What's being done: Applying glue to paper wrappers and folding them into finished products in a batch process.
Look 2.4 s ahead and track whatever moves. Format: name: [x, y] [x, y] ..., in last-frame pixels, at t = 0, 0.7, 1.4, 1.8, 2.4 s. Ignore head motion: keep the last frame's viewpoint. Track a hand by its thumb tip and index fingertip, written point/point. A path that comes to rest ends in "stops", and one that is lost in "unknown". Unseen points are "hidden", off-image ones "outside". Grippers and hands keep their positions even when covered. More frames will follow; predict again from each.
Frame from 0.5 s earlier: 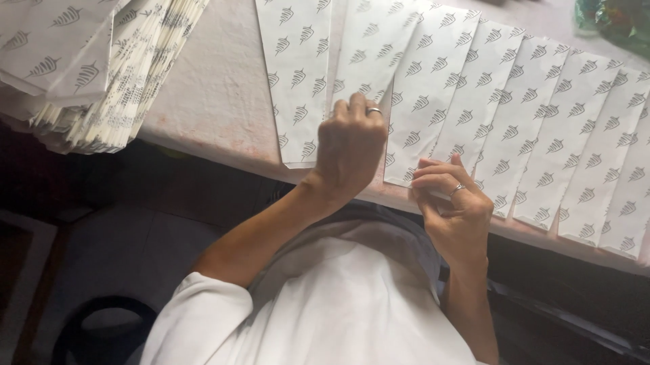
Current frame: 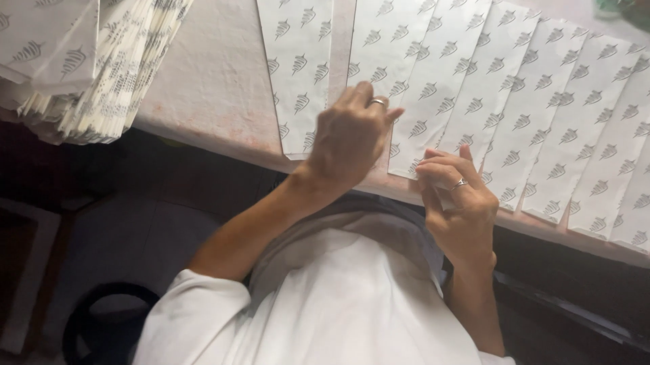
white paper wrapper with leaf print: [384, 67] [375, 80] stops
left hand: [400, 112]/[382, 111] [354, 170]/[355, 158] [351, 162]/[351, 163] [354, 159]/[351, 160] [341, 151]/[346, 149]
right hand: [421, 180]/[415, 171] [365, 168]/[361, 160] [368, 172]/[364, 167] [369, 164]/[367, 165] [368, 160]/[367, 161]

